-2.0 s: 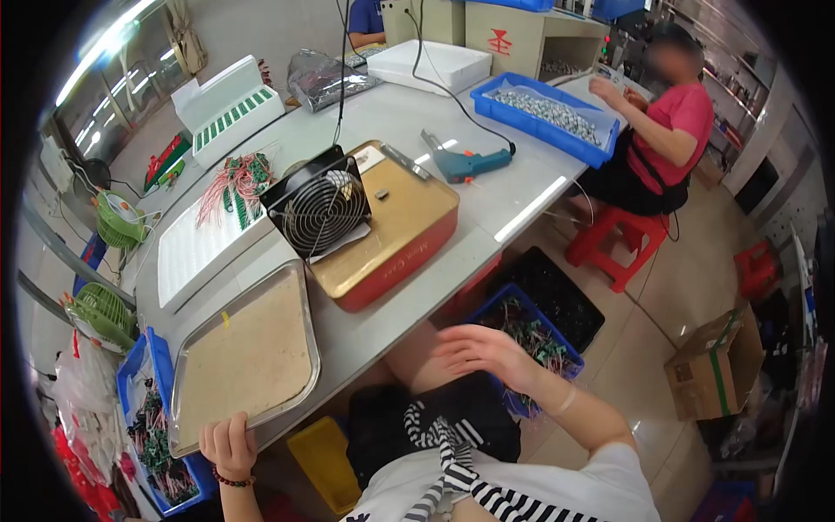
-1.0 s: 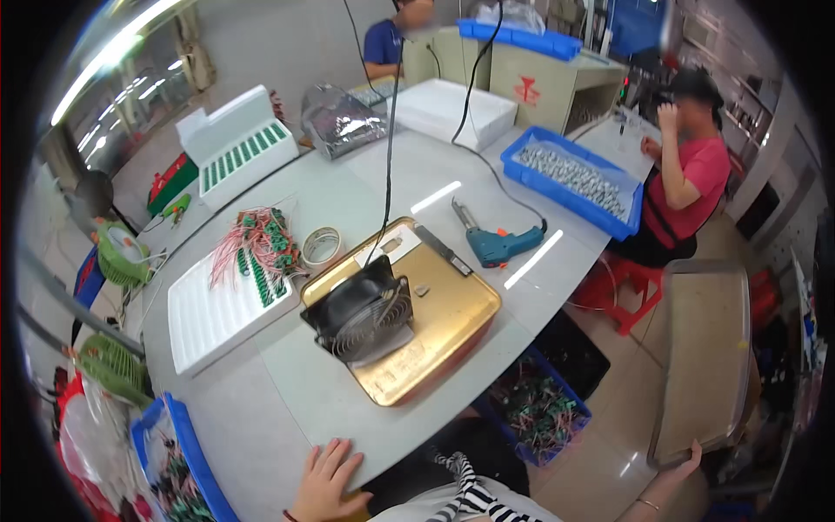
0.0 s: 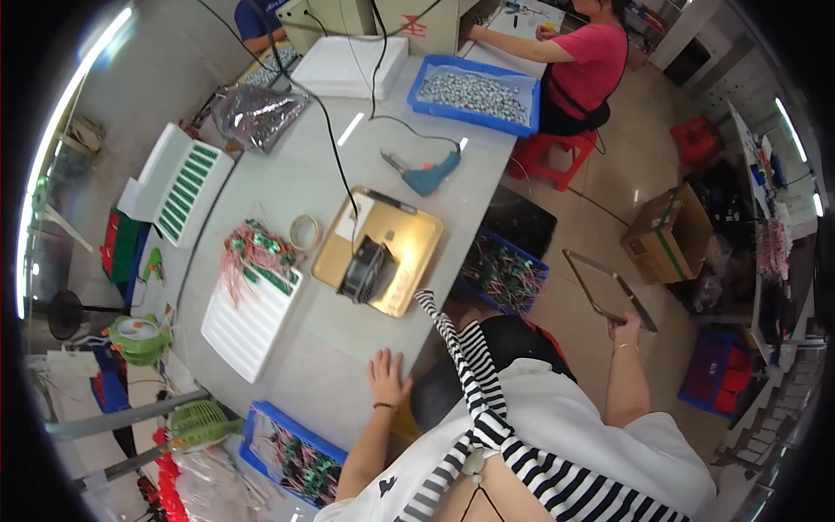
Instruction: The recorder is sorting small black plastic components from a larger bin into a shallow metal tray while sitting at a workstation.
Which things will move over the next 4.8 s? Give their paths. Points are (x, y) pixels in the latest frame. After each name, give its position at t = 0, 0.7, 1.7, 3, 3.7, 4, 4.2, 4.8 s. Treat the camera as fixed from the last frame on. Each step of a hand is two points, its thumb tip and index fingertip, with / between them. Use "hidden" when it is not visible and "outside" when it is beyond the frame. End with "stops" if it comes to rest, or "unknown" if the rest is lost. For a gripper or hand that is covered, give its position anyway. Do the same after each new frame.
shallow metal tray: (608, 290) (625, 404) (647, 278) (629, 287) (626, 279) (597, 293) (579, 294) (569, 296)
left hand: (409, 377)/(399, 356) (408, 372)/(398, 352) (582, 320)/(589, 322) (657, 269)/(654, 275) (648, 269)/(645, 274) (621, 286)/(620, 290) (602, 291)/(601, 294) (596, 289)/(595, 300)
right hand: (625, 313)/(622, 310) (641, 421)/(639, 418) (685, 284)/(681, 282) (641, 173)/(635, 173) (641, 201)/(636, 202) (603, 230)/(597, 230) (579, 231)/(571, 230) (566, 241)/(552, 254)

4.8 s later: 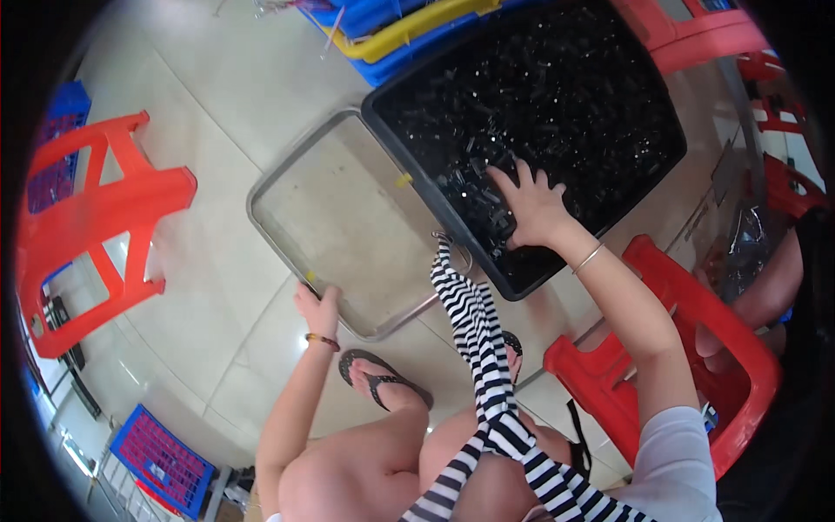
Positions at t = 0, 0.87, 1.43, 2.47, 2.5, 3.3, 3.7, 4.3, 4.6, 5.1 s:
handful of black plastic components: hidden (510, 229) (526, 209) (332, 234) stops
left hand: (330, 290)/(304, 276) (489, 251)/(496, 198) (500, 225)/(506, 179) (404, 232)/(399, 193) (433, 218)/(432, 175) (467, 182)/(443, 108) unknown
right hand: (516, 246)/(497, 172) (538, 262)/(529, 183) (521, 232)/(514, 176) (463, 163)/(464, 129) (494, 127)/(498, 101) (460, 161)/(481, 101) (463, 161)/(486, 102) (464, 160)/(489, 101) unknown

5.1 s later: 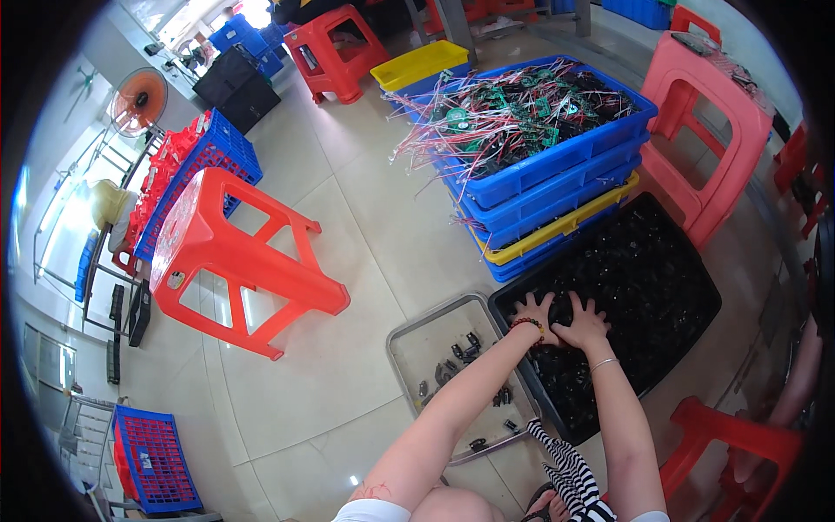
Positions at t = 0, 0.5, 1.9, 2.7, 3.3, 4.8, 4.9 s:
handful of black plastic components: (561, 311) (574, 317) (464, 352) (464, 352) hidden hidden hidden
handful of black plastic components: hidden hidden hidden (580, 342) (472, 401) hidden hidden
left hand: (557, 345)/(550, 294) (576, 326)/(572, 299) (546, 375)/(558, 332) (573, 361)/(577, 328) (473, 419)/(467, 383) (501, 405)/(501, 392) (488, 398)/(489, 378)
right hand: (555, 329)/(575, 292) (579, 313)/(577, 301) (597, 400)/(597, 347) (579, 368)/(589, 322) (490, 416)/(483, 377) (551, 377)/(551, 335) (550, 377)/(552, 338)

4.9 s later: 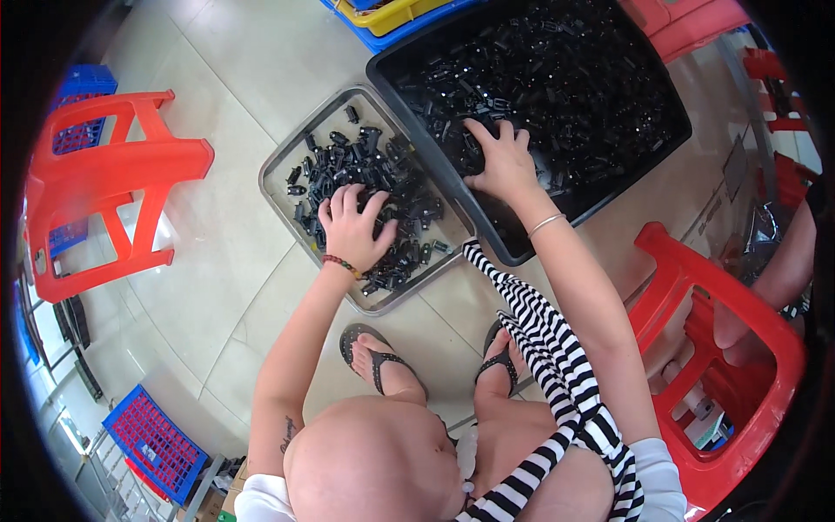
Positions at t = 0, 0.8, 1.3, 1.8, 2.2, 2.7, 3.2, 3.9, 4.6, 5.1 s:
handful of black plastic components: (472, 149) (496, 150) (393, 206) hidden hidden hidden hidden hidden hidden hidden
handful of black plastic components: hidden hidden hidden hidden hidden (496, 129) (513, 134) (331, 172) hidden hidden
left hand: (390, 223)/(384, 193) (387, 199)/(370, 155) (332, 183)/(302, 159) (336, 165)/(301, 142) (462, 85)/(445, 54) (511, 98)/(486, 80) (514, 86)/(514, 93) (304, 146)/(323, 137) (345, 170)/(330, 145) (490, 156)/(485, 121)
right hand: (476, 180)/(469, 122) (490, 166)/(493, 132) (396, 230)/(378, 186) (489, 136)/(498, 87) (490, 113)/(494, 61) (508, 157)/(512, 108) (536, 116)/(520, 102) (349, 161)/(340, 141) (440, 303)/(428, 294) (545, 183)/(551, 134)

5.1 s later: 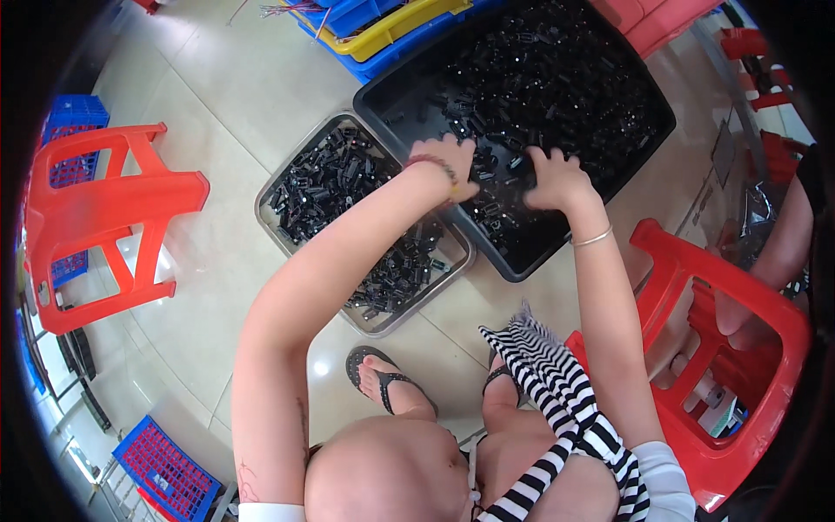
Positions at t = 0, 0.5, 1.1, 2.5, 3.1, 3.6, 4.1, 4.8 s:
handful of black plastic components: hidden (498, 202) (501, 180) hidden hidden hidden hidden hidden
left hand: (475, 178)/(468, 144) (476, 217)/(482, 154) (491, 185)/(497, 151) (381, 306)/(362, 283) (356, 285)/(320, 260) (353, 243)/(312, 211) (401, 236)/(367, 197) (526, 191)/(512, 178)
right hand: (532, 198)/(534, 149) (517, 234)/(510, 164) (495, 215)/(492, 165) (434, 266)/(417, 226) (417, 281)/(419, 238) (402, 260)/(417, 207) (425, 307)/(415, 284) (515, 217)/(528, 189)

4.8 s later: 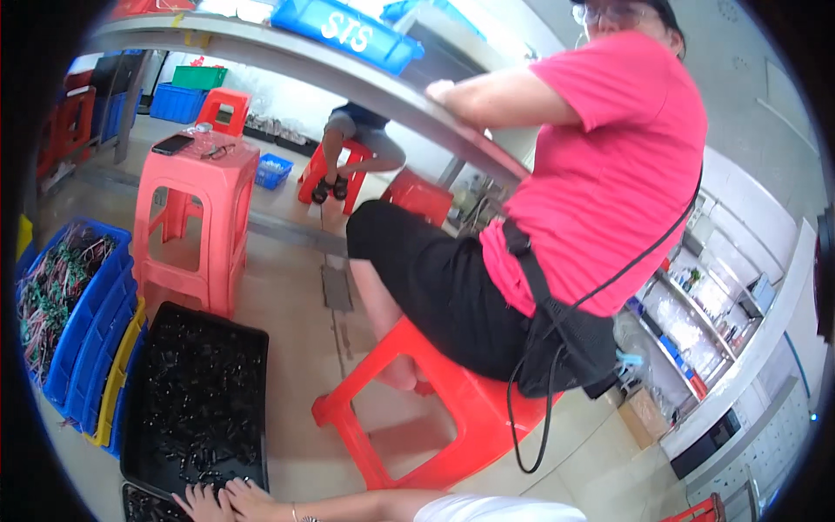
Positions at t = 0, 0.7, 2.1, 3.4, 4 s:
handful of black plastic components: hidden hidden (204, 500) outside hidden
left hand: (221, 492)/(213, 489) (217, 503)/(206, 496) (189, 491)/(180, 484) unknown
right hand: (232, 509)/(223, 489) outside/(228, 509) (209, 486)/(208, 466) unknown

